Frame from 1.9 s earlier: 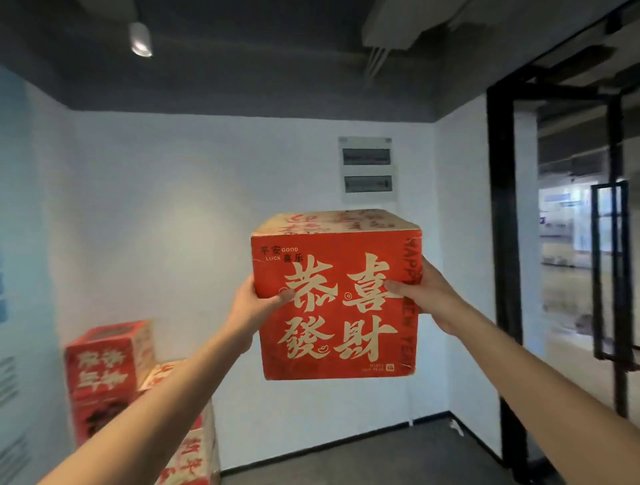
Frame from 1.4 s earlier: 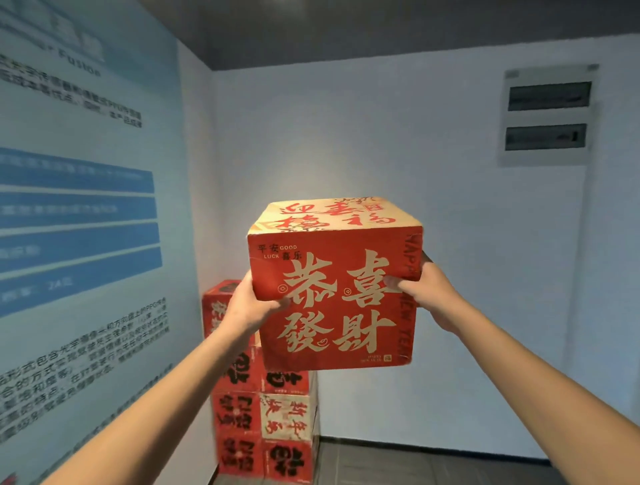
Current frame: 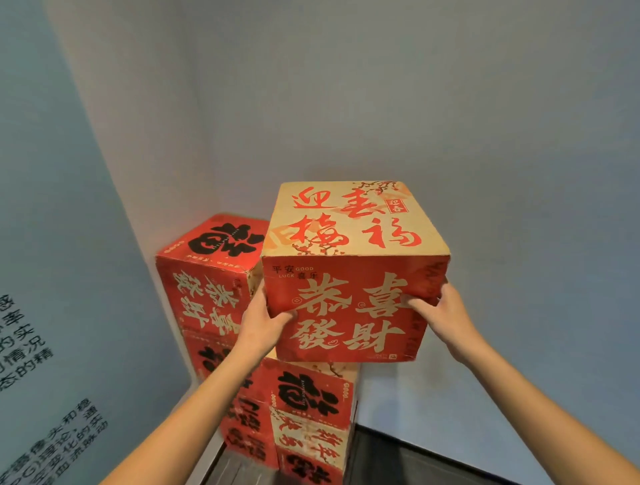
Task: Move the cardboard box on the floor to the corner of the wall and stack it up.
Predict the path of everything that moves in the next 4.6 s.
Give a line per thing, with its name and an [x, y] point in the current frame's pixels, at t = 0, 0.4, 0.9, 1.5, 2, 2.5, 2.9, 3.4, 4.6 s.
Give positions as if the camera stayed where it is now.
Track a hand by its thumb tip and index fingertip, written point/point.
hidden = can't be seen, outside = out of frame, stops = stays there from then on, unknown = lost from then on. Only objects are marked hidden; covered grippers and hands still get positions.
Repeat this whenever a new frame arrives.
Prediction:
red cardboard box with gold calligraphy and tan top: [352, 272] [334, 280] [331, 289] [327, 294] [327, 294] [315, 293] [309, 291] [307, 289] [335, 291]
left hand: [295, 310]/[279, 277] [288, 324]/[273, 300] [289, 335]/[273, 316] [288, 335]/[267, 317] [273, 340]/[265, 325] [262, 327]/[258, 312] [260, 317]/[254, 303] [259, 317]/[252, 303] [254, 465]/[234, 453]
right hand: [403, 296]/[405, 278] [371, 312]/[379, 298] [365, 327]/[372, 314] [359, 329]/[368, 319] [377, 329]/[384, 308] [366, 329]/[369, 307] [352, 332]/[360, 308] [347, 328]/[357, 306] [327, 416]/[324, 406]

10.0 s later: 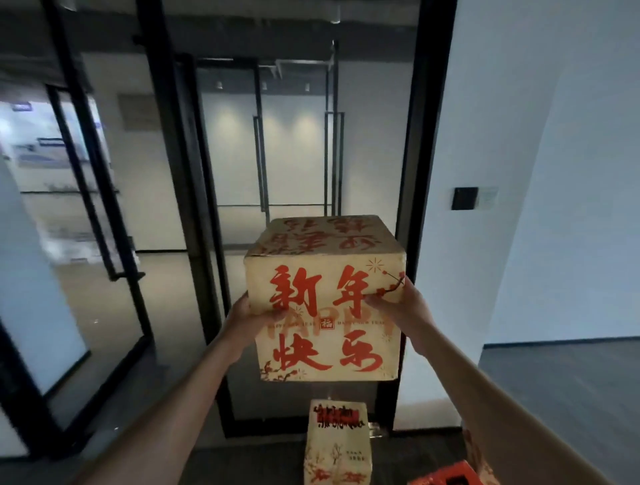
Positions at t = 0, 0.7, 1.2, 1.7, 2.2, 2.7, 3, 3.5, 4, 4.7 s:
tan cardboard box with red calligraphy: [326, 302] outside hidden hidden hidden hidden hidden hidden hidden hidden
right hand: [366, 299]/[378, 278] outside unknown

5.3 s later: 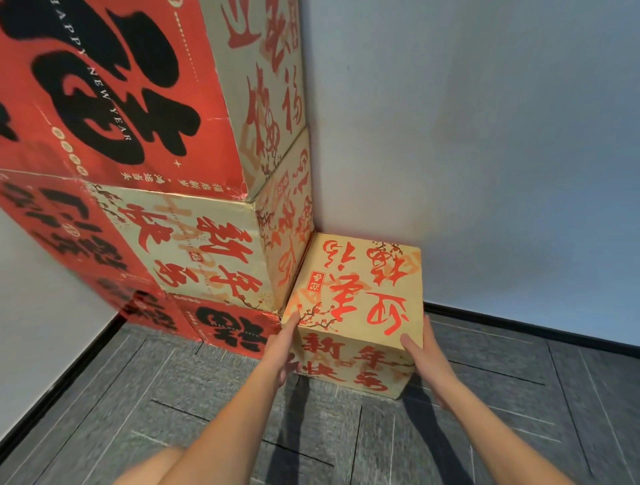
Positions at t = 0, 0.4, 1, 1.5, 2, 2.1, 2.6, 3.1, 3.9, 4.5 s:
tan cardboard box with red calligraphy: [355, 311] [350, 310] [342, 302] stops
left hand: [300, 309]/[289, 330] [299, 304]/[286, 328] [441, 269]/[413, 271] unknown
right hand: [399, 329]/[421, 308] [393, 327]/[420, 307] [628, 269]/[610, 258] unknown

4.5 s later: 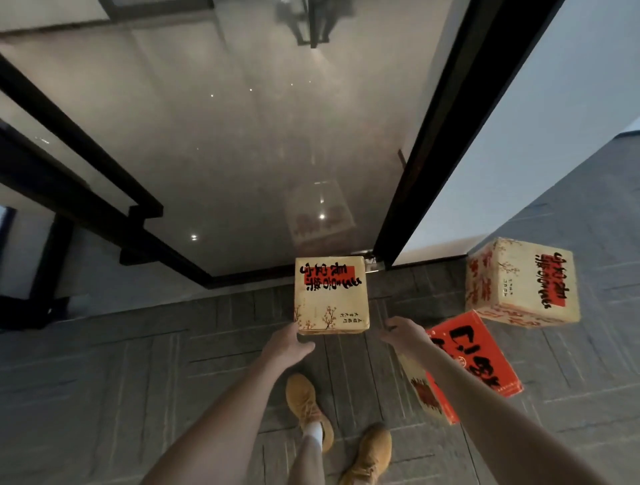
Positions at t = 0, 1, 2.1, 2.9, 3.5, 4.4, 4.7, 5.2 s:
tan and red cardboard box with black calligraphy: [331, 295] [332, 298] [294, 286] hidden hidden hidden hidden hidden
left hand: [314, 344]/[304, 329] [316, 301]/[302, 300] [267, 292]/[259, 289] unknown
right hand: [377, 331]/[383, 330] [353, 296]/[365, 293] [324, 286]/[320, 273] unknown

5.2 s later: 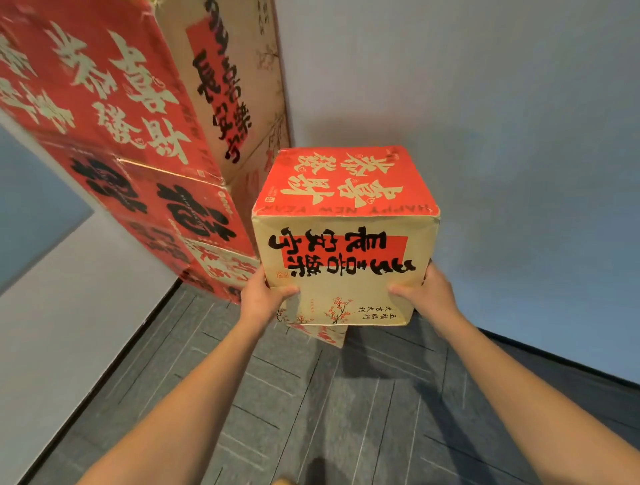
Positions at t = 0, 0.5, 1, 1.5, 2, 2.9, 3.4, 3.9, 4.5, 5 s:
tan and red cardboard box with black calligraphy: [345, 240] [331, 263] [329, 277] [329, 277] [327, 283] [317, 274] [317, 272] [318, 260] [318, 260] hidden
left hand: [298, 290]/[285, 270] [301, 305]/[290, 296] [301, 314]/[290, 303] [300, 313]/[289, 302] [281, 307]/[277, 294] [280, 288]/[268, 275] [271, 289]/[265, 277] [292, 302]/[281, 291] [520, 386]/[496, 348] unknown
right hand: [388, 288]/[401, 261] [360, 305]/[371, 288] [351, 318]/[359, 308] [350, 317]/[357, 307] [362, 310]/[361, 310] [349, 308]/[347, 305] [346, 313]/[345, 304] [353, 318]/[364, 292] outside unknown

